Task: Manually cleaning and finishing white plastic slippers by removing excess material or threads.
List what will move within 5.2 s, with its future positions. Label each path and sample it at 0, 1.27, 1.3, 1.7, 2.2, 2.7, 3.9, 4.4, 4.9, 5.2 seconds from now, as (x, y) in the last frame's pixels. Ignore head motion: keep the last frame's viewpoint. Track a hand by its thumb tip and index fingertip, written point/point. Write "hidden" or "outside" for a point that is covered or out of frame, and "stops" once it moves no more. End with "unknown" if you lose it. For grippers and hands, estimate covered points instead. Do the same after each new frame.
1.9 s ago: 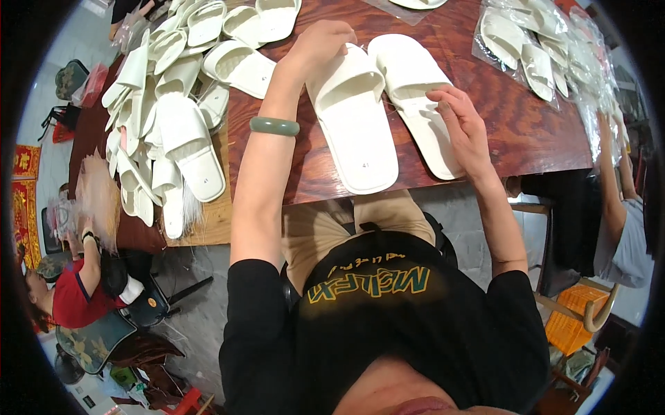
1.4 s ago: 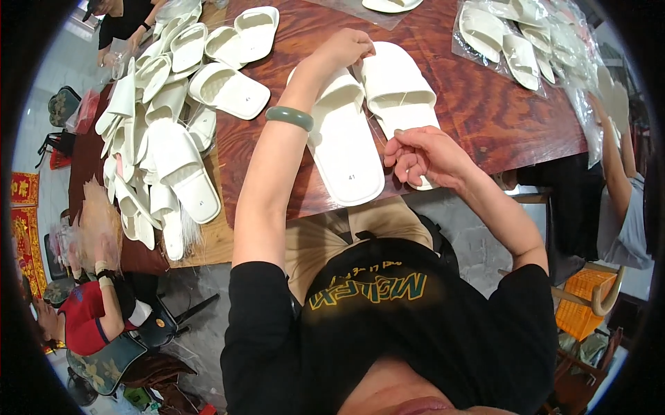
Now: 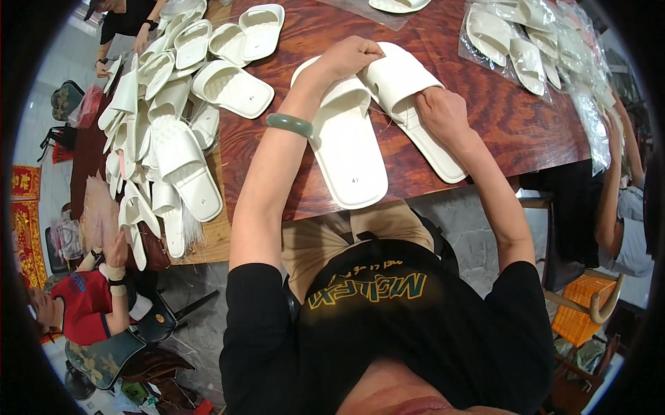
white plastic slipper: (410, 104) (413, 107) (412, 109) (417, 109) (405, 97) (405, 95) (399, 119) stops
thin clear plastic loop tie: (387, 127) (376, 112) (377, 115) (383, 117) (377, 115) hidden (347, 39) (358, 25) (350, 35) (351, 36)
left hand: (379, 59)/(382, 61) (341, 31)/(349, 32) (344, 34)/(352, 36) (364, 42)/(368, 45) (377, 47)/(382, 50) (380, 48)/(382, 54) (342, 35)/(352, 38) (339, 31)/(343, 29) (342, 36)/(347, 36) (344, 35)/(349, 36)
right hand: (419, 93)/(425, 102) (425, 100)/(424, 105) (429, 99)/(426, 106) (439, 103)/(440, 117) (407, 91)/(417, 102) (405, 91)/(414, 101) (353, 45)/(349, 43) (364, 34)/(362, 29) (359, 42)/(358, 38) (359, 41)/(358, 37)

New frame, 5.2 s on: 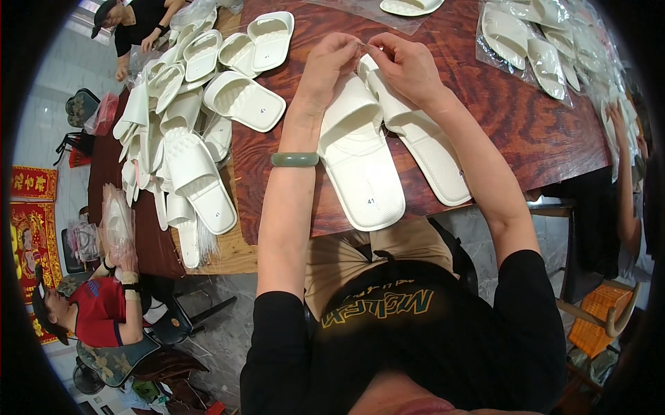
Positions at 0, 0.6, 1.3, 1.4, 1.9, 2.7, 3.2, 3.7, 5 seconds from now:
white plastic slipper: (359, 154) (359, 154) (359, 154) (359, 154) (359, 154) (359, 154) (359, 154) (359, 154) (325, 97)
white plastic slipper: (417, 133) (417, 133) (417, 133) (417, 133) (417, 133) (417, 133) (417, 133) (417, 133) (384, 114)
left hand: (355, 42)/(361, 43) (360, 43)/(364, 45) (361, 43)/(364, 42) (361, 43)/(364, 42) (360, 43)/(364, 42) (361, 43)/(364, 41) (359, 44)/(363, 42) (292, 13)/(297, 9) (356, 93)/(342, 95)
right hand: (372, 48)/(370, 44) (373, 48)/(372, 46) (374, 47)/(372, 45) (373, 48)/(374, 44) (375, 48)/(375, 43) (374, 47)/(376, 42) (375, 47)/(374, 43) (380, 35)/(379, 32) (404, 43)/(401, 47)

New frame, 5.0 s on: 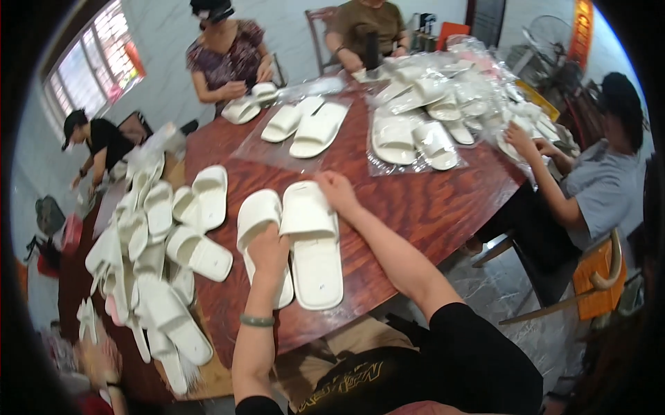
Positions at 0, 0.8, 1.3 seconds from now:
white plastic slipper: (264, 241) (248, 214) (82, 226)
white plastic slipper: (313, 244) (293, 241) (109, 238)
left hand: (287, 232)/(278, 235) (258, 225)/(255, 221) (87, 240)/(89, 240)

